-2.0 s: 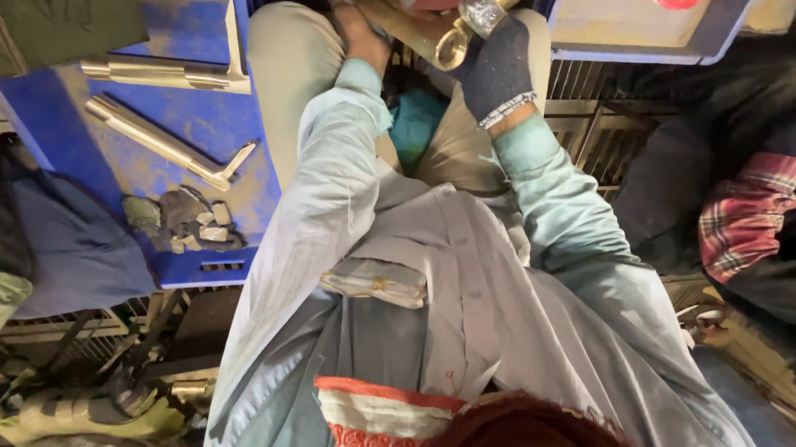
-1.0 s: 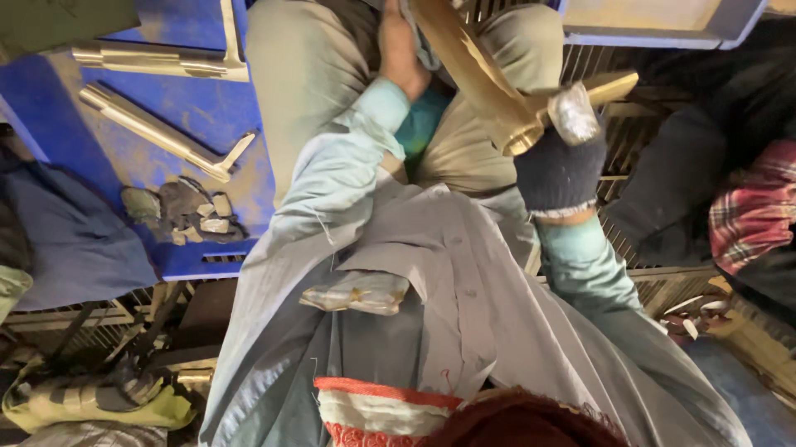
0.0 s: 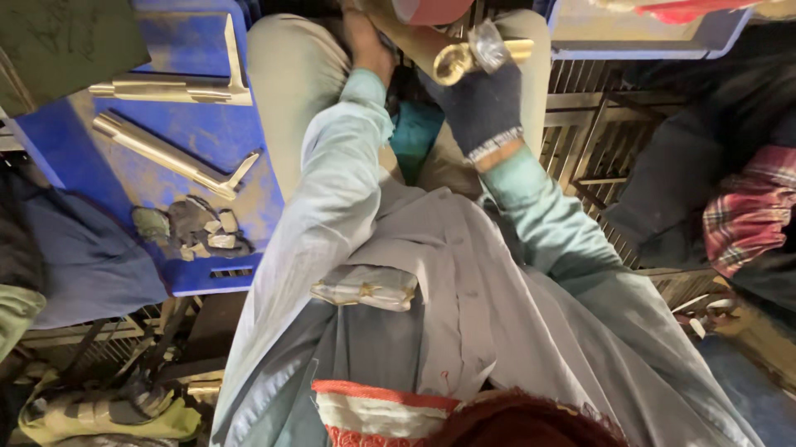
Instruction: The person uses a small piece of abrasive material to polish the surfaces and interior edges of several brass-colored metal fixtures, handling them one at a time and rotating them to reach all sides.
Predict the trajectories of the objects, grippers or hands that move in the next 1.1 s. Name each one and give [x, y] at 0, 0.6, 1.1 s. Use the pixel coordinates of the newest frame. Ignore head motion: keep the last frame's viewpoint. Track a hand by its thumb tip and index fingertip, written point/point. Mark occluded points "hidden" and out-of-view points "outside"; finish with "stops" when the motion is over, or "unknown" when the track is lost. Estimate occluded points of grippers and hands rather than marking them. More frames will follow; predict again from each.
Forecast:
brass L-shaped tubular fixture: [429, 43] [441, 54] [451, 59]
right hand: [424, 76]/[450, 43] [437, 94]/[460, 79] [470, 119]/[481, 89]

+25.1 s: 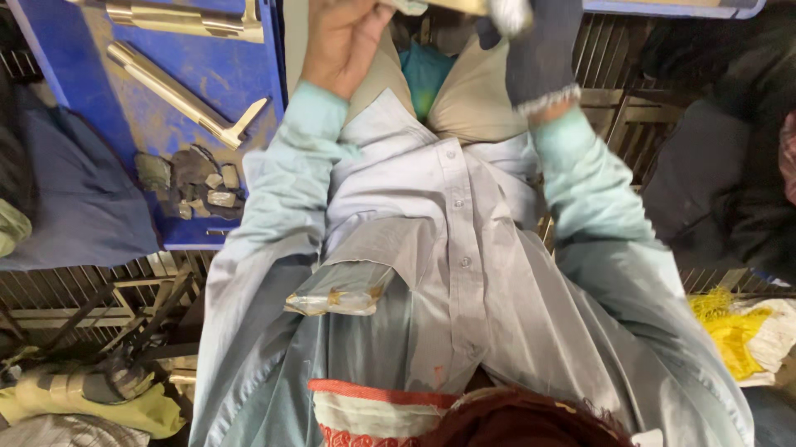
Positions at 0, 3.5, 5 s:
small grey-green abrasive sheet: [404, 6] [205, 89] [334, 7]
left hand: outside [158, 71]/[161, 74] outside
right hand: [486, 6]/outside [347, 54]/[355, 22] unknown

